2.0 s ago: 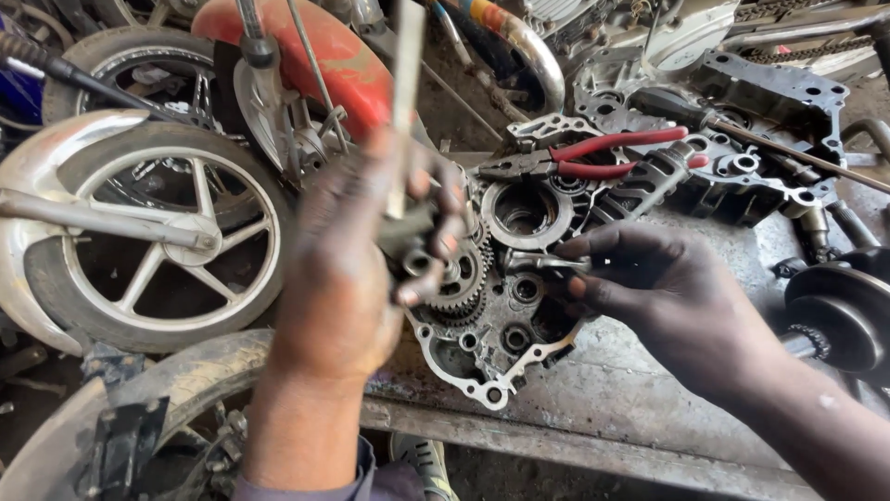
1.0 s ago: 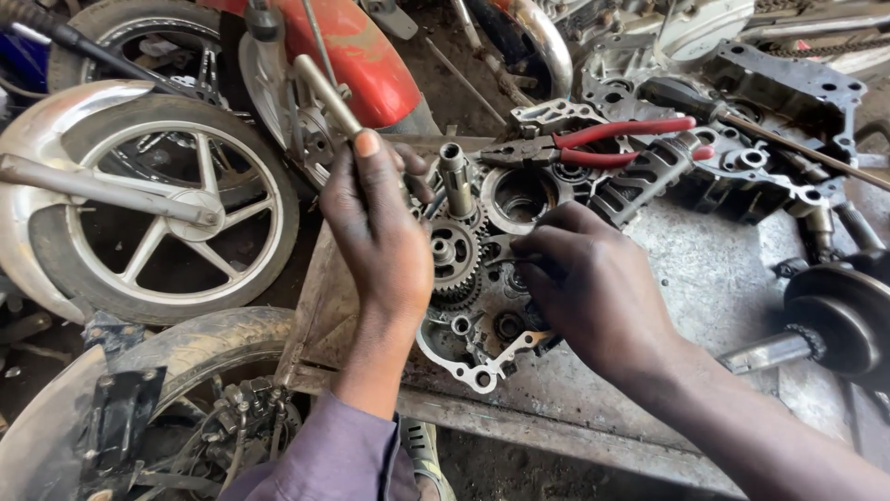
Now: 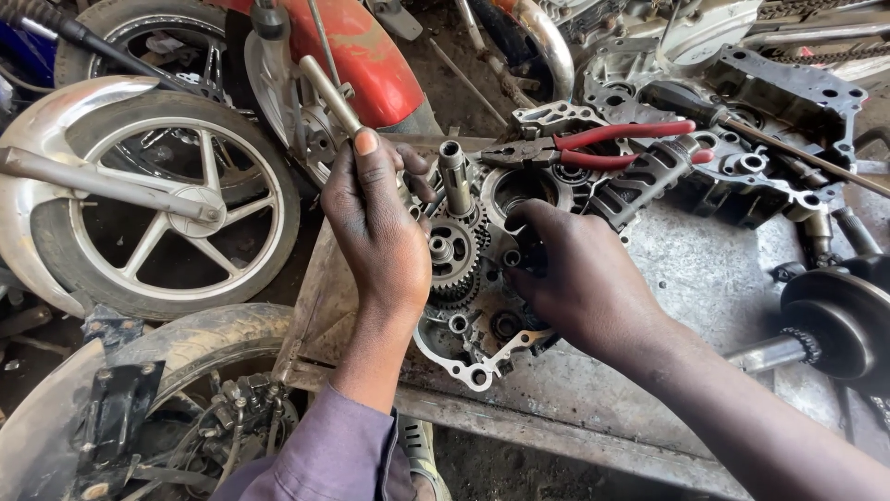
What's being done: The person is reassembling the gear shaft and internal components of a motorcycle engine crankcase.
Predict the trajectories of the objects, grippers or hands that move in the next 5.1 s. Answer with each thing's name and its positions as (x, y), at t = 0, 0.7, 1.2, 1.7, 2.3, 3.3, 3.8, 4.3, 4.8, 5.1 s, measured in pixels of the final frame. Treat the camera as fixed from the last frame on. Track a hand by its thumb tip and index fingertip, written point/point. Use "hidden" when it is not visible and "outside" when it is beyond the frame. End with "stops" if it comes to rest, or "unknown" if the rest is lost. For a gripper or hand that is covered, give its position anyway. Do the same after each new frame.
metal gear shift fork: (510, 257) (510, 250) (519, 258) (512, 266) (512, 251) (498, 284) (495, 286) (495, 277) (505, 284) (501, 282)
right hand: (518, 272)/(507, 229) (514, 266)/(501, 240) (533, 277)/(508, 260) (504, 277)/(497, 273) (512, 276)/(513, 240) (506, 315)/(508, 271) (501, 306)/(509, 289) (493, 290)/(503, 287) (492, 309)/(514, 296) (493, 318)/(493, 284)

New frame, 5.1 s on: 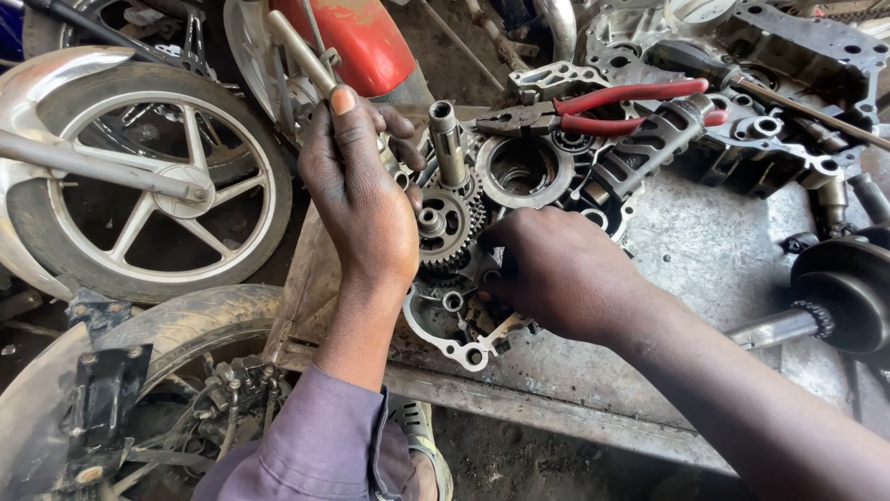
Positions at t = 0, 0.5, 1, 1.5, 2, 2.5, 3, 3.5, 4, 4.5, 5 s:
metal gear shift fork: (496, 257) (489, 266) (489, 260) (483, 275) hidden hidden hidden (514, 229) (511, 213) (509, 234) (496, 234)
right hand: (488, 296)/(488, 260) (493, 287)/(507, 267) (493, 276)/(505, 277) (492, 298)/(502, 274) (489, 296)/(504, 265) (479, 285)/(509, 270) (492, 275)/(513, 276) (503, 243)/(511, 248) (514, 225)/(531, 238) (512, 248)/(541, 259) (503, 253)/(531, 254)

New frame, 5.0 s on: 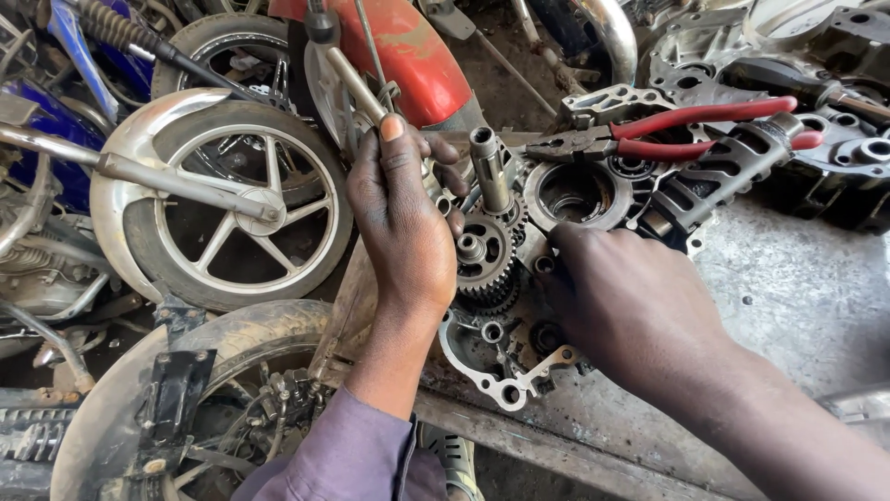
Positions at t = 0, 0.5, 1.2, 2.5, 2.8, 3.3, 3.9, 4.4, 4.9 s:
steel shift fork rod: (377, 113) (382, 112) (381, 110) (373, 118) (372, 119) (372, 121) (370, 121) (327, 107) (460, 122)
metal gear shift fork: (438, 192) (442, 192) (442, 190) (437, 196) (434, 195) (435, 195) (434, 196) (415, 201) (534, 200)
left hand: (390, 127)/(427, 155) (392, 127)/(427, 157) (396, 125)/(429, 156) (386, 130)/(425, 159) (385, 131)/(424, 161) (382, 133)/(423, 161) (382, 133)/(424, 162) (337, 122)/(394, 158) (483, 147)/(527, 192)
right hand: (549, 282)/(580, 285) (532, 283)/(562, 267) (547, 266)/(565, 266) (596, 263)/(542, 219) (598, 247)/(549, 229) (576, 271)/(548, 227) (591, 252)/(550, 220) (564, 206)/(573, 190) (568, 215)/(541, 158)

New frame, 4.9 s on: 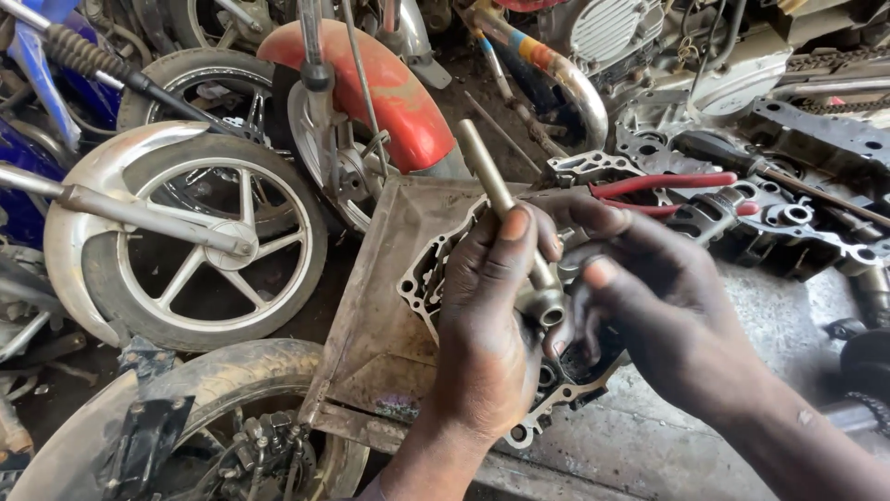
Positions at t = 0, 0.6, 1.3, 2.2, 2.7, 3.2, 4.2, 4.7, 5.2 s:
steel shift fork rod: (502, 199) (482, 193) (531, 218) (506, 201) (382, 182) (407, 188) stops
metal gear shift fork: (565, 264) (572, 253) (601, 251) (598, 231) (565, 310) (548, 341) (528, 312) (522, 314) (524, 305)
metal gear shift fork: (542, 301) (509, 283) (554, 340) (466, 282) (422, 253) (440, 252) stops
left hand: (524, 221)/(555, 256) (508, 202)/(523, 257) (555, 229)/(583, 263) (525, 210)/(561, 235) (393, 193)/(410, 230) (421, 198)/(439, 230) stops
right hand: (586, 274)/(551, 220) (621, 234)/(601, 239) (638, 230)/(610, 224) (590, 258)/(607, 217) (594, 339)/(579, 329) (582, 365)/(547, 352) (536, 335)/(527, 302) (523, 345)/(525, 291) (542, 325)/(526, 289)

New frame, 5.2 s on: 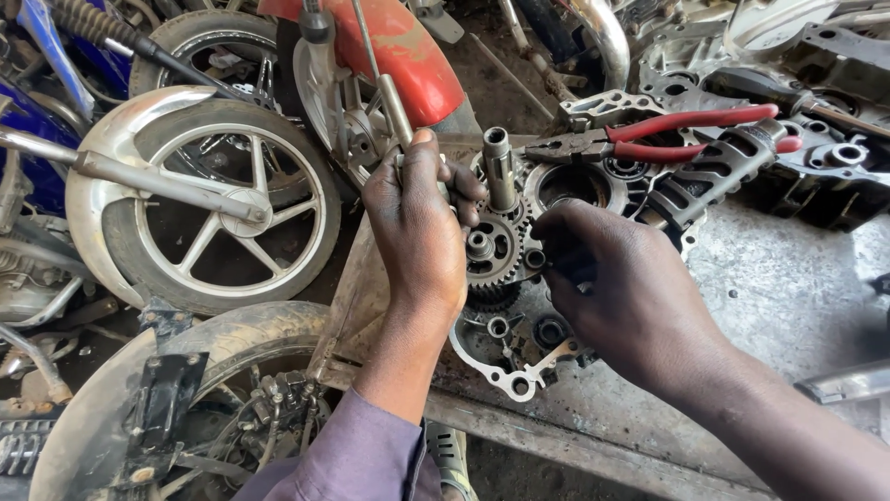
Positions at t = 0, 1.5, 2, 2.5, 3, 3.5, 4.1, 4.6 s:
steel shift fork rod: (403, 132) (382, 129) (382, 100) (356, 133) (406, 159) (428, 161) (425, 157) (387, 117)
metal gear shift fork: (445, 193) (430, 201) (446, 196) (411, 196) hidden hidden hidden (437, 189)
left hand: (419, 137)/(441, 179) (404, 136)/(429, 173) (406, 111)/(430, 162) (375, 138)/(395, 172) (425, 162)/(437, 197) (446, 168)/(445, 202) (442, 162)/(451, 200) (398, 120)/(426, 155)
right hand: (549, 277)/(532, 238) (573, 251)/(547, 224) (532, 281)/(540, 219) (520, 284)/(556, 270) (525, 289)/(548, 267) (522, 285)/(543, 258) (522, 286)/(535, 238) (518, 283)/(533, 237)

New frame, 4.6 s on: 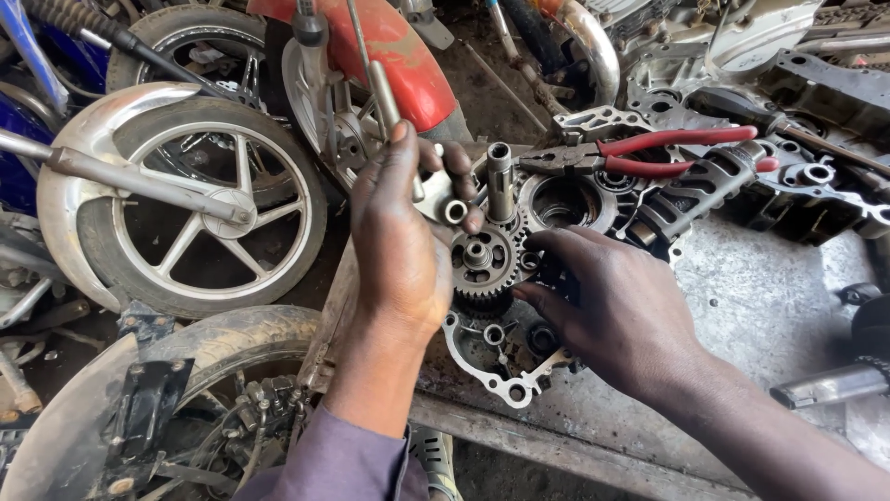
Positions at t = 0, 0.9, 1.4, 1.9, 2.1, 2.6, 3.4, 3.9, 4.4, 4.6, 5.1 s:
steel shift fork rod: (395, 128) (419, 130) (419, 130) (418, 136) (414, 134) (460, 130) (401, 114) (414, 137) (430, 147) (432, 149) (438, 152)
metal gear shift fork: (442, 199) (457, 207) (456, 211) (452, 213) (452, 214) (516, 226) (581, 250) (551, 311) (551, 298) (538, 296) (536, 292)
left hand: (406, 131)/(432, 167) (433, 133)/(456, 178) (434, 134)/(455, 176) (435, 138)/(453, 173) (432, 137)/(449, 180) (483, 155)/(519, 205) (437, 132)/(477, 172) (439, 143)/(469, 183) (451, 148)/(475, 185) (452, 149)/(473, 188) (456, 151)/(479, 191)
right hand: (516, 291)/(529, 246) (524, 288)/(524, 258) (523, 297)/(531, 263) (522, 295)/(529, 264) (530, 287)/(525, 253) (578, 253)/(575, 262) (563, 269)/(552, 241) (572, 320)/(561, 298) (551, 290)/(599, 318) (532, 297)/(579, 311) (544, 309)/(575, 292)

